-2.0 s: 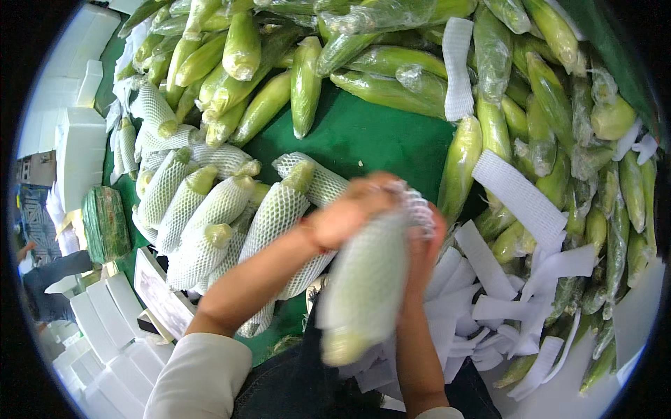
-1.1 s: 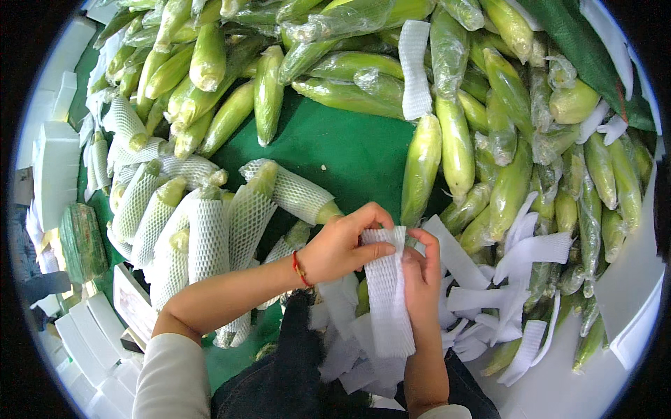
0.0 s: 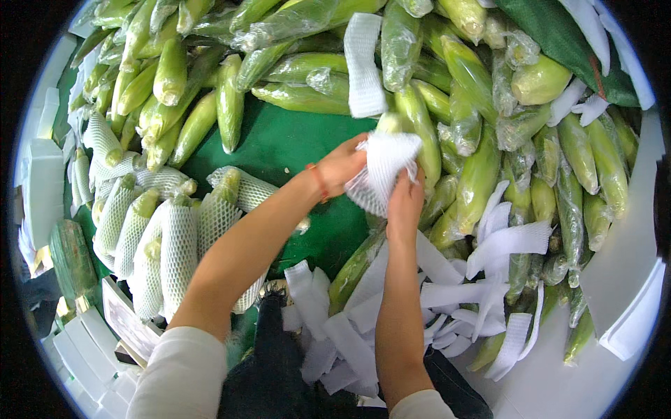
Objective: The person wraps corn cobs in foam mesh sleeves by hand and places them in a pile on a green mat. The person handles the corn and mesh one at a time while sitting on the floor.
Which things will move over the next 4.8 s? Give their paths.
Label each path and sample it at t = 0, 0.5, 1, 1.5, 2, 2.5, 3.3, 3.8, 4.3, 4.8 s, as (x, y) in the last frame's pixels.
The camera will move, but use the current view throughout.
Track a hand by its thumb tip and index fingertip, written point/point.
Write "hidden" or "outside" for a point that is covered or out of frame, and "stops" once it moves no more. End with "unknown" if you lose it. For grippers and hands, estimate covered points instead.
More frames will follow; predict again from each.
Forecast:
green corn cob: (390, 131) (364, 244) (361, 236) (375, 235) (348, 324) (138, 223) (132, 228) stops
white foam mesh sleeve: (384, 168) (368, 256) (358, 238) (367, 230) (349, 323) (138, 223) (132, 228) stops
white foam mesh sleeve: (364, 65) (364, 65) (364, 65) (364, 65) (364, 65) (364, 65) (279, 317) (310, 327) (329, 285) (342, 248)
green corn cob: (419, 126) (419, 126) (419, 126) (419, 126) (419, 126) (419, 126) (396, 131) (321, 187) (321, 187) (337, 242)
left hand: (383, 159)/(388, 151) (345, 232)/(357, 213) (339, 222)/(342, 217) (333, 211)/(336, 206) (308, 305)/(324, 277) (124, 271)/(108, 228) (305, 261)/(303, 249) (321, 268)/(320, 261) (308, 266)/(311, 260) (322, 222)/(332, 212)
right hand: (395, 172)/(401, 163) (386, 235)/(378, 226) (386, 226)/(385, 216) (365, 220)/(355, 213) (374, 280)/(351, 264) (315, 148)/(319, 130) (374, 171)/(416, 147) (327, 267)/(321, 251) (333, 281)/(336, 263) (365, 237)/(359, 234)

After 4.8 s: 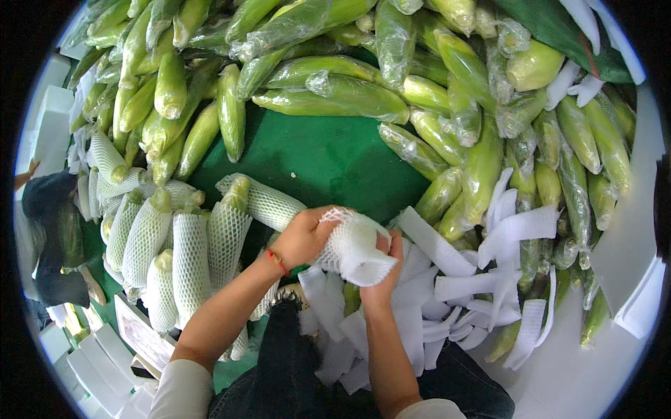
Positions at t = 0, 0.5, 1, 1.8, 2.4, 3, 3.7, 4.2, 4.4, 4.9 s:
white foam mesh sleeve: (356, 247) (392, 273) (389, 279) (129, 229) hidden hidden hidden hidden hidden hidden
green corn cob: (351, 241) (384, 286) (378, 308) (115, 244) hidden hidden hidden hidden hidden hidden
green corn cob: (351, 296) (351, 296) (351, 296) (351, 296) (351, 296) (351, 296) (374, 252) (392, 192) stops
white foam mesh sleeve: hidden hidden hidden hidden hidden hidden (345, 331) (388, 298) (343, 291) (378, 320)
left hand: (334, 222)/(344, 212) (359, 236)/(370, 236) (333, 344)/(315, 285) (130, 251)/(113, 239) (259, 362)/(279, 355) (314, 341)/(312, 324) (380, 252)/(358, 222) (365, 229)/(371, 211) (342, 247)/(346, 228) (366, 287)/(364, 280)
right hand: (378, 235)/(372, 232) (408, 262)/(387, 242) (418, 288)/(390, 263) (438, 323)/(421, 301) (338, 300)/(352, 285) (350, 348)/(364, 332) (334, 347)/(336, 336) (379, 303)/(376, 285) (364, 264)/(364, 253) (370, 291)/(361, 280)

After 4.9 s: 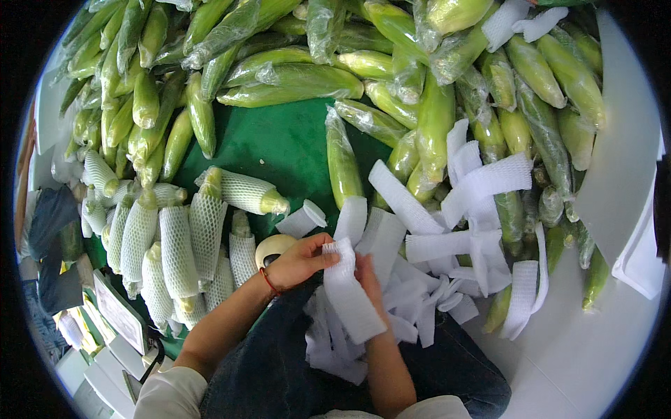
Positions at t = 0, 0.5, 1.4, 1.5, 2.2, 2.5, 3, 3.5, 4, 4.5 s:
green corn cob: (342, 159) (342, 159) (341, 205) (337, 219) (349, 200) (350, 215) (148, 276) (101, 211) (104, 203) (104, 203)
white foam mesh sleeve: (350, 291) (338, 248) (323, 232) (312, 235) (352, 223) (343, 208) (153, 275) (101, 211) (104, 203) (104, 203)
white foam mesh sleeve: (302, 219) (302, 219) (302, 219) (302, 219) (302, 219) (302, 219) (302, 219) (302, 219) (306, 200) (340, 249)
green corn cob: (435, 128) (435, 128) (435, 128) (435, 128) (435, 128) (435, 128) (435, 128) (435, 128) (435, 128) (393, 116)
left hand: (337, 259)/(336, 252) (317, 214)/(313, 213) (328, 234)/(330, 192) (326, 240)/(328, 197) (335, 178)/(344, 189) (340, 183)/(342, 187) (177, 250)/(197, 244) (84, 236)/(80, 239) (297, 209)/(294, 187) (335, 223)/(334, 206)
right hand: (345, 265)/(338, 255) (327, 225)/(322, 221) (366, 235)/(360, 221) (366, 239)/(358, 226) (379, 189)/(372, 193) (365, 192)/(364, 194) outside/(216, 375) (333, 418)/(309, 376) (321, 220)/(325, 212) (371, 153)/(411, 126)

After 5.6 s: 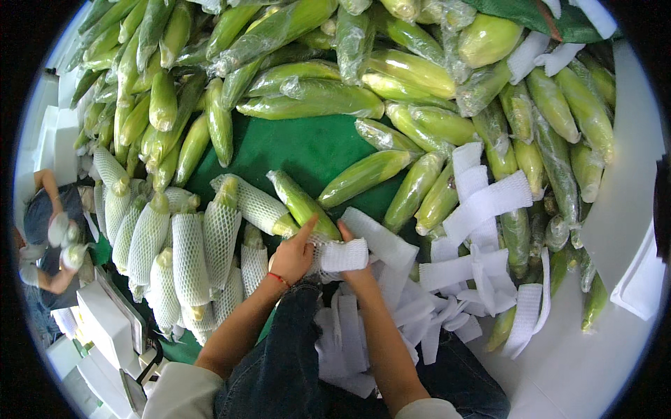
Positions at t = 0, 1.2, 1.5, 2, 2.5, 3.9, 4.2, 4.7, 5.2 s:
white foam mesh sleeve: (340, 256) (248, 317) hidden hidden hidden hidden hidden hidden hidden
green corn cob: (303, 204) (247, 317) hidden hidden hidden hidden hidden hidden hidden
green corn cob: (367, 176) (367, 176) (367, 176) (367, 176) (362, 207) (245, 305) hidden hidden hidden
white foam mesh sleeve: (377, 237) (356, 225) (322, 297) (333, 290) (347, 250) (245, 305) hidden hidden hidden
white foam mesh sleeve: hidden hidden hidden hidden hidden (333, 253) (344, 284) (376, 291) (385, 235)
left hand: (308, 246)/(311, 224) (230, 346)/(233, 341) (304, 260)/(305, 244) (331, 270)/(334, 268) (332, 226)/(338, 209) (289, 254)/(292, 228) (345, 250)/(341, 238) (354, 240)/(348, 239) (379, 219)/(384, 198)
right hand: (329, 250)/(338, 227) (352, 238)/(355, 225) (322, 276)/(327, 244) (347, 260)/(342, 263) (363, 239)/(365, 218) (337, 271)/(341, 259) (350, 256)/(353, 233) (354, 266)/(349, 258) (382, 234)/(408, 215)

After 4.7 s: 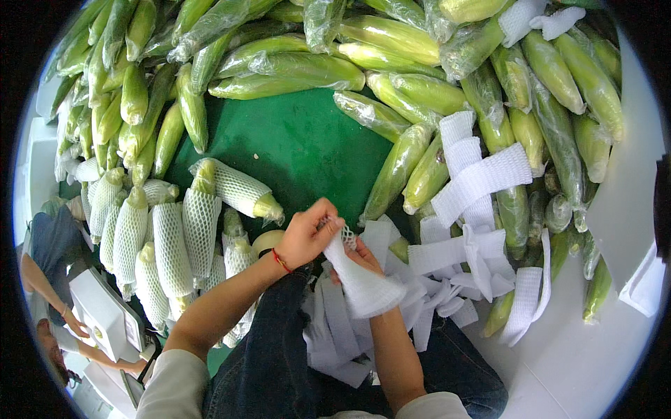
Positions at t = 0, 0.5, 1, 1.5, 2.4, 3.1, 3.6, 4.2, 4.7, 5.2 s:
white foam mesh sleeve: (362, 278) (372, 215) (319, 242) (194, 267) hidden (208, 272) stops
green corn cob: (395, 173) (402, 162) (320, 253) (192, 272) hidden (210, 265) stops
white foam mesh sleeve: hidden hidden hidden (287, 212) (306, 228) (340, 268) (358, 228) (364, 197) (313, 229) (313, 229)
green corn cob: (425, 178) (425, 178) (425, 178) (425, 178) (425, 178) (425, 178) (376, 173) (365, 209) (308, 229) (308, 229)
green corn cob: (371, 115) (371, 115) (371, 115) (371, 115) (371, 115) (371, 115) (371, 115) (371, 115) (390, 118) (353, 154)
white foam mesh sleeve: hidden hidden hidden (391, 162) (391, 162) (391, 162) (391, 162) (391, 162) (380, 151) (374, 179)
white foam mesh sleeve: (479, 180) (479, 180) (479, 180) (479, 180) (479, 180) (479, 180) (479, 180) (479, 180) (479, 180) (417, 159)
left hand: (338, 222)/(332, 220) (367, 196)/(371, 174) (313, 214)/(315, 207) (237, 227)/(260, 213) (311, 201)/(309, 184) (334, 228)/(328, 227) (344, 207)/(354, 177) (344, 177)/(344, 173) (358, 132)/(370, 110) (316, 163)/(330, 135)
right hand: (340, 249)/(336, 239) (370, 213)/(398, 192) (344, 223)/(339, 225) (306, 236)/(311, 205) (330, 273)/(334, 262) (354, 244)/(345, 240) (369, 216)/(389, 188) (379, 188)/(370, 190) (380, 173)/(385, 157) (380, 192)/(374, 180)

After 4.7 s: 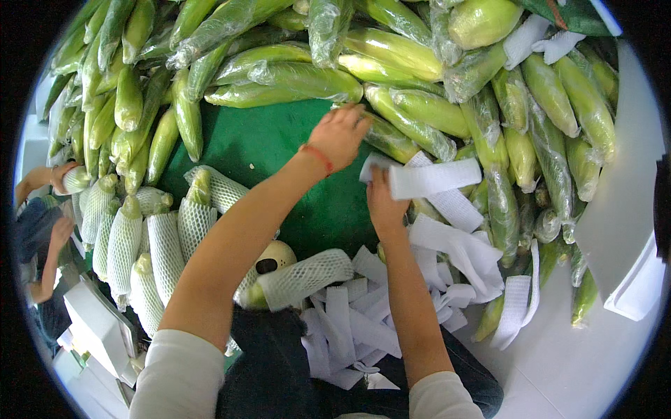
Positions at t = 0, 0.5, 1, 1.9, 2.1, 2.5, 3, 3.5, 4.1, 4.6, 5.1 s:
green corn cob: (386, 136) (347, 167) (286, 155) (286, 155) (275, 145) (342, 183) (335, 215) (320, 221) (367, 180) stops
white foam mesh sleeve: (375, 168) (367, 193) (322, 274) (329, 225) (308, 197) (335, 192) (334, 215) (317, 212) (367, 185) stops
white foam mesh sleeve: (453, 206) (453, 206) (453, 206) (453, 206) (453, 206) (453, 206) (453, 206) (355, 177) (289, 221) (262, 78) (319, 187)
white foam mesh sleeve: (435, 178) (408, 172) (336, 137) stops
green corn cob: (304, 81) (304, 81) (304, 81) (304, 81) (304, 81) (304, 81) (304, 81) (304, 81) (304, 81) (322, 86) (324, 195)
left hand: (350, 145)/(363, 123) (309, 174)/(323, 147) (335, 235)/(335, 214) (304, 217)/(305, 200) (284, 188)/(286, 147) (318, 181)/(320, 182) (322, 193)/(321, 189) (321, 170)/(319, 165) (311, 180)/(304, 174) (252, 75)/(255, 65) (305, 176)/(313, 175)
right hand: (371, 185)/(376, 169) (370, 203)/(365, 191) (326, 251)/(339, 233) (342, 229)/(349, 213) (326, 193)/(318, 191) (367, 191)/(358, 191) (352, 206)/(344, 202) (367, 194)/(369, 185) (322, 194)/(318, 183) (279, 90)/(296, 72) (346, 192)/(338, 183)

